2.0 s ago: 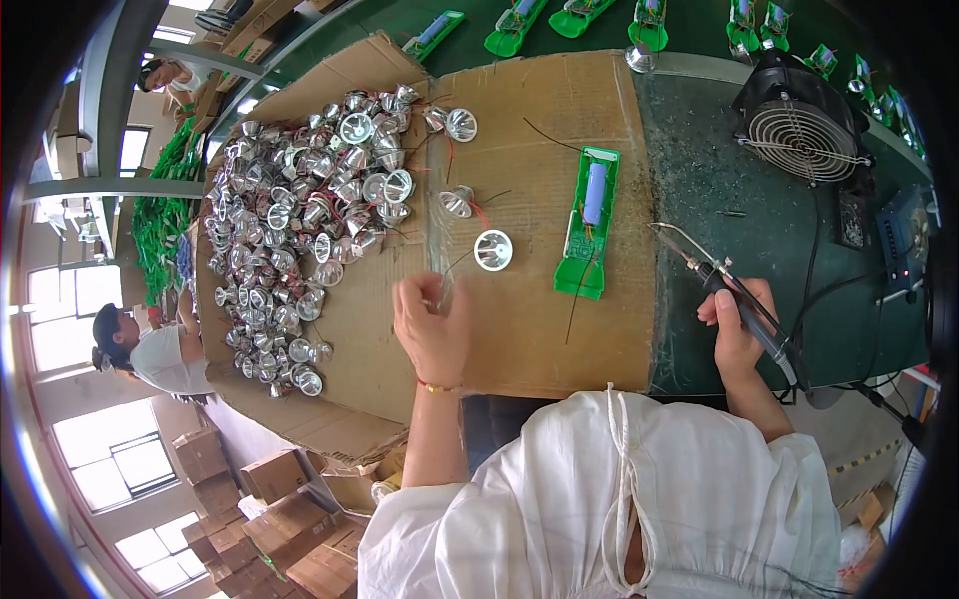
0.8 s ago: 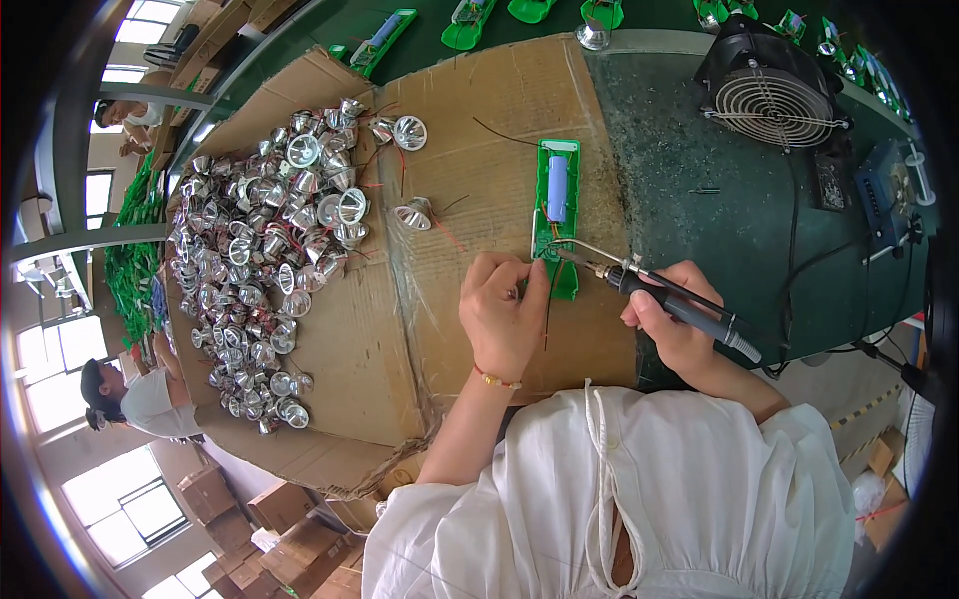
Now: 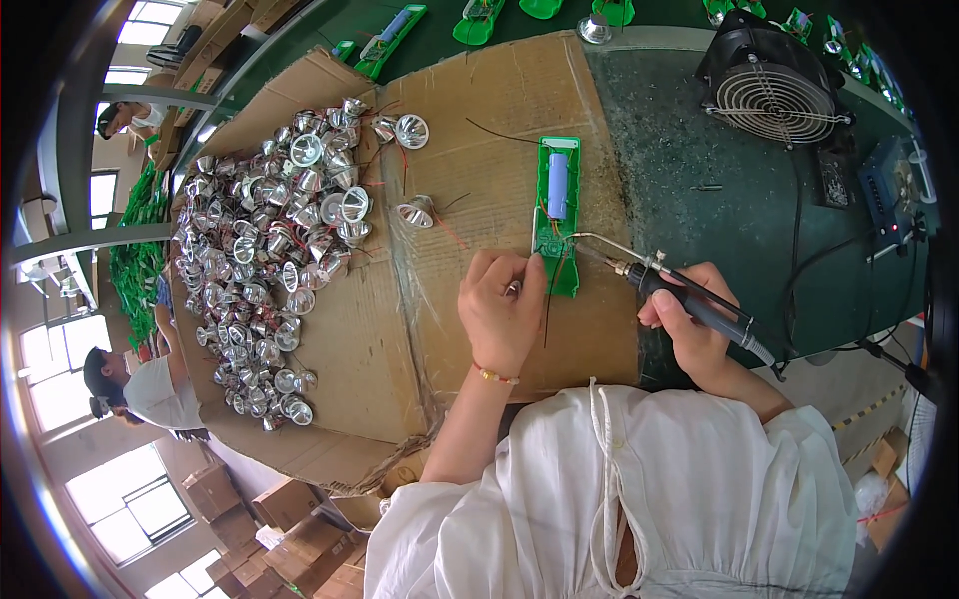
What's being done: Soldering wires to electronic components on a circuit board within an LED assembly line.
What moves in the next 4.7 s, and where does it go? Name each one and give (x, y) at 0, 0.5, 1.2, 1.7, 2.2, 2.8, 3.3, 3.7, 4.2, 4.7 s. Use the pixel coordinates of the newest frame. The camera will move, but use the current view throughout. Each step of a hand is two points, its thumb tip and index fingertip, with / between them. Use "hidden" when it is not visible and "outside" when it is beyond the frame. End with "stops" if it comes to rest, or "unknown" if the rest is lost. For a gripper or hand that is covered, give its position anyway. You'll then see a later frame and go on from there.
soldering iron with solder feeder: (685, 301) (690, 308) (676, 309) (688, 309) (731, 289) (724, 283) (725, 291) (733, 272) (736, 263) (706, 307)
green housing with battery: (557, 213) (557, 213) (557, 213) (557, 213) (561, 211) (457, 4) outside stops
green housing with battery: (541, 6) (541, 6) (541, 6) (541, 6) (541, 6) (541, 6) (541, 6) (565, 83) (583, 203) (583, 203)
green housing with battery: (478, 16) (478, 16) (478, 16) (478, 16) (478, 16) (478, 16) outside (509, 105) (500, 159) (500, 159)
silver LED reflector with wires: (512, 288) (512, 306) (542, 317) (542, 318) (538, 312) (476, 35) (508, 12) stops
silver LED reflector with wires: (417, 211) (417, 211) (417, 211) (417, 211) (417, 211) (417, 211) (417, 211) (417, 211) (417, 211) (568, 308)
left hand: (528, 259)/(524, 262) (548, 287)/(541, 282) (555, 266)/(546, 266) (556, 267)/(546, 265) (529, 263)/(525, 261) (446, 26)/(447, 36) outside/(558, 0) (537, 152)/(531, 148) (448, 232)/(446, 212) (560, 259)/(552, 259)
right hand: (661, 294)/(668, 279) (664, 297)/(671, 284) (641, 305)/(655, 292) (655, 299)/(664, 285) (700, 274)/(706, 261) (685, 264)/(694, 256) (679, 274)/(695, 265) (699, 253)/(704, 245) (708, 238)/(710, 234) (673, 301)/(684, 284)

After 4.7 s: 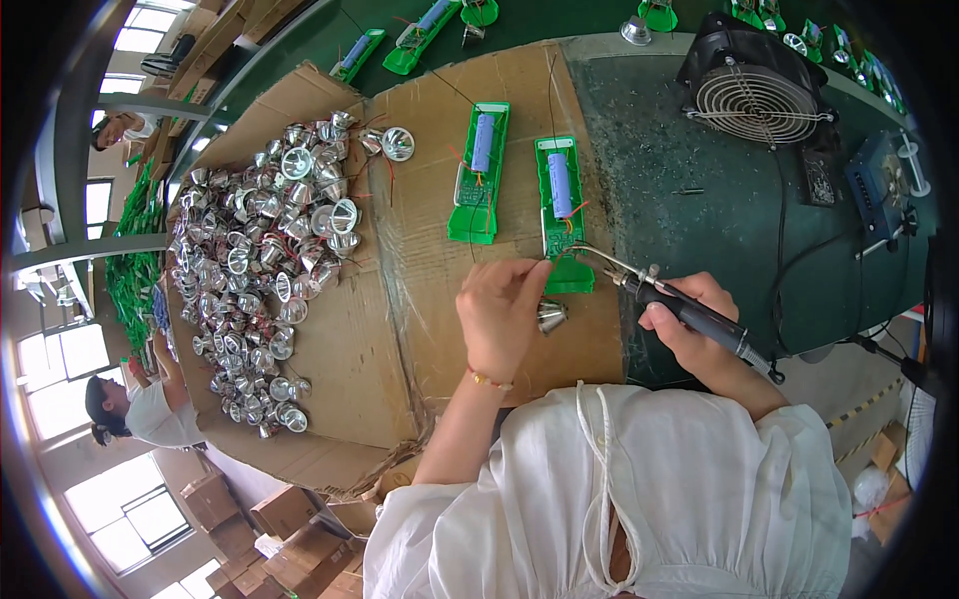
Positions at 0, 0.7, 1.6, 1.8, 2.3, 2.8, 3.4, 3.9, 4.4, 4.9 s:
soldering iron with solder feeder: (688, 311) (698, 293) (707, 310) (710, 314) (695, 304) (694, 304) (723, 288) (724, 281) (730, 265) (734, 293)
green housing with battery: (562, 211) (562, 211) (562, 211) (562, 211) (562, 211) (562, 211) (563, 212) outside stops
green housing with battery: (479, 172) (479, 172) (479, 172) (479, 172) (479, 172) (479, 172) (479, 172) (479, 172) (542, 225) (548, 237)
silver LED reflector with wires: (551, 316) (565, 312) (569, 317) (557, 310) (556, 323) (555, 323) (551, 317) (607, 15) stops
left hand: (543, 268)/(535, 269) (554, 256)/(545, 264) (549, 304)/(548, 287) (540, 266)/(536, 266) (558, 272)/(552, 271) (558, 273)/(553, 277) (544, 270)/(539, 273) outside (547, 246)/(510, 193) (396, 181)/(396, 175)
right hand: (654, 306)/(665, 289) (664, 275)/(668, 269) (677, 295)/(681, 284) (675, 298)/(680, 287) (658, 289)/(663, 282) (659, 291)/(664, 284) (696, 268)/(698, 261) (692, 260)/(696, 254) (707, 245)/(707, 243) (703, 268)/(707, 263)

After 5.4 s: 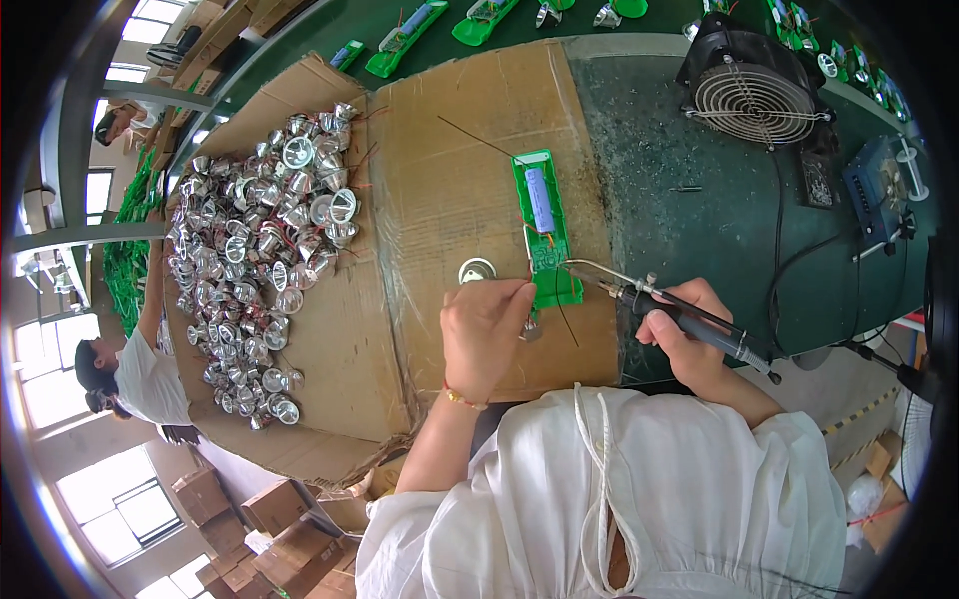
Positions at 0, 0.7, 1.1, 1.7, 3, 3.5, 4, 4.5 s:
soldering iron with solder feeder: (686, 322) (684, 312) (685, 316) (686, 315) (699, 314) (683, 315) (680, 306) (698, 297)
silver LED reflector with wires: (529, 325) (544, 330) (545, 337) hidden (530, 330) (543, 333) stops
silver LED reflector with wires: (477, 274) (469, 271) (469, 271) (469, 271) (435, 259) stops
left hand: (527, 287)/(525, 287) (543, 285)/(537, 290) (543, 291)/(542, 296) (549, 290)/(544, 293) (513, 278)/(504, 270) (551, 284)/(541, 290) (551, 281)/(542, 287) (542, 278)/(537, 287)
right hand: (652, 311)/(660, 296) (649, 300)/(656, 290) (651, 303)/(658, 293) (648, 300)/(654, 292) (667, 297)/(671, 287) (646, 300)/(652, 292) (639, 288)/(647, 284) (671, 280)/(676, 273)

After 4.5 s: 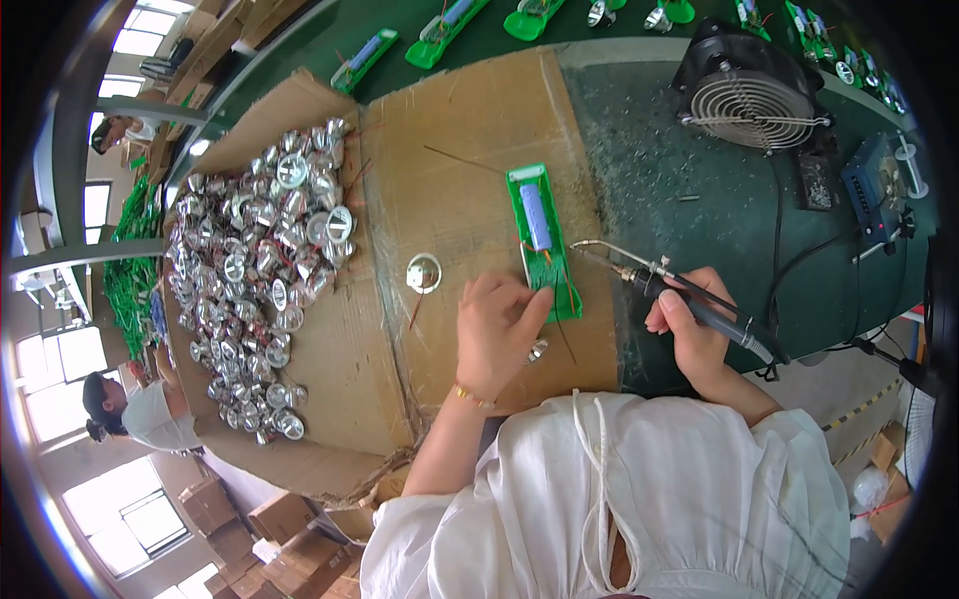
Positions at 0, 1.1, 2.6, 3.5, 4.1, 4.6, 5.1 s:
soldering iron with solder feeder: (694, 307) (704, 299) (713, 305) (705, 328) (690, 324) stops
green housing with battery: (533, 15) outside (543, 242) stops
silver LED reflector with wires: (536, 349) hidden (570, 8) stops
silver LED reflector with wires: (423, 273) hidden (520, 292) (526, 338) hidden hidden hidden
left hand: (538, 292)/(533, 300) (556, 35)/(527, 24) (508, 275)/(489, 281) (516, 297)/(518, 294) (538, 290)/(536, 302) (545, 292)/(541, 304) (547, 290)/(543, 306)
right hand: (666, 291)/(671, 283) (663, 285)/(675, 277) (682, 287)/(686, 280) (677, 314)/(682, 302) (653, 313)/(661, 303) stops

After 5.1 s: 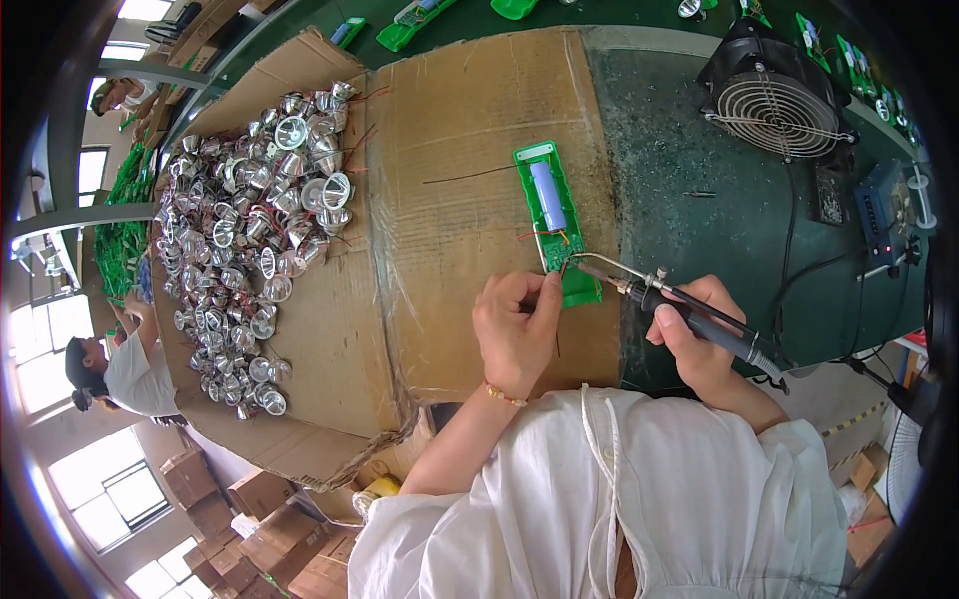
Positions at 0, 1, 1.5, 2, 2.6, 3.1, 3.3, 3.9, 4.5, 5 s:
soldering iron with solder feeder: (697, 322) (700, 320) (699, 314) (717, 302) (724, 304) (732, 300) (728, 285) (717, 295) (669, 287) (688, 288)
green housing with battery: (554, 223) (554, 223) (554, 223) (558, 222) (663, 4) (681, 0) stops
green housing with battery: (514, 6) (514, 6) (514, 6) (514, 6) (514, 6) (547, 33) (541, 153) (549, 191) stops
silver LED reflector with wires: hidden hidden hidden (547, 324) (643, 35) (645, 11) stops
silver LED reflector with wires: (337, 190) (337, 190) (337, 190) (337, 190) (337, 190) (337, 190) (337, 190) (422, 221) hidden hidden
left hand: (553, 275)/(548, 292) (549, 272)/(543, 285) (548, 271)/(541, 285) (529, 275)/(526, 282) (624, 16)/(605, 14) (549, 74)/(521, 47) (560, 212)/(519, 182) (402, 192)/(406, 191) (533, 236)/(523, 244) (531, 232)/(523, 245)
right hand: (663, 307)/(671, 298) (662, 302)/(669, 294) (663, 295)/(668, 288) (691, 281)/(696, 274) (678, 271)/(687, 266) (687, 270)/(694, 265) (695, 261)/(700, 256) (686, 276)/(695, 265) (634, 268)/(643, 261) (652, 265)/(659, 260)

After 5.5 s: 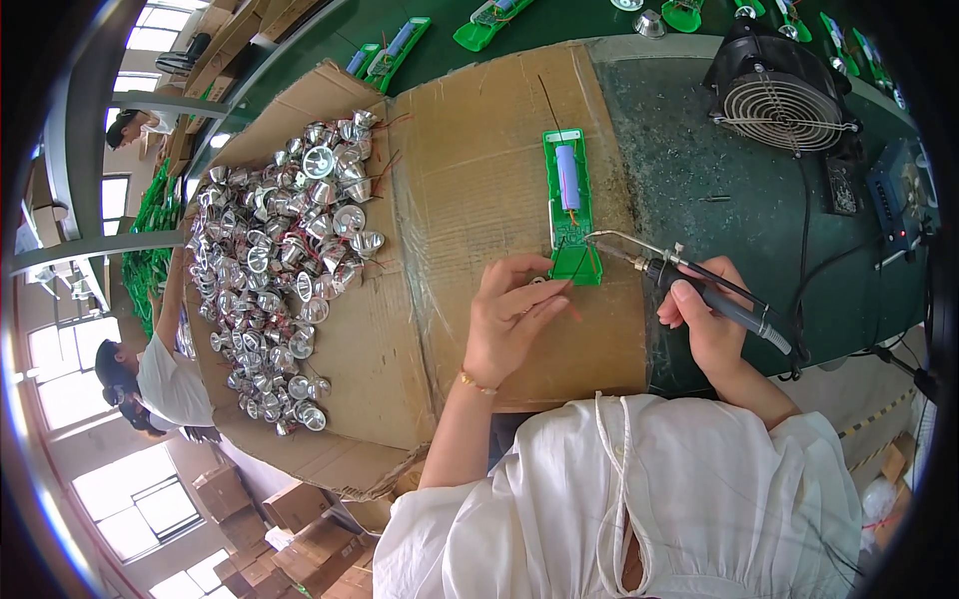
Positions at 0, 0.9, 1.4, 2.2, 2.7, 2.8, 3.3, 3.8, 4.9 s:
soldering iron with solder feeder: (713, 298) (704, 301) (701, 305) (744, 272) (739, 275) (749, 276) (743, 273) (681, 284) (681, 280)
green housing with battery: (571, 205) (571, 205) (571, 205) (585, 162) outside stops
green housing with battery: (491, 19) (491, 19) (491, 19) (491, 19) (537, 1) (544, 27) (535, 184) stops
silver LED reflector with wires: (538, 283) hidden hidden (567, 257) (582, 10) stops
left hand: (557, 296)/(561, 278) (554, 265)/(547, 265) (556, 268)/(548, 269) (558, 214)/(552, 220) (521, 51)/(511, 21) (531, 88)/(519, 53) (394, 129)/(386, 114) (526, 241)/(515, 241) (539, 235)/(531, 243)
right hand: (678, 282)/(684, 272) (665, 289)/(674, 277) (662, 290)/(672, 279) (711, 249)/(717, 244) (705, 257)/(712, 251) (714, 254)/(719, 249) (715, 251)/(718, 244) (642, 275)/(652, 259) (643, 262)/(651, 254)

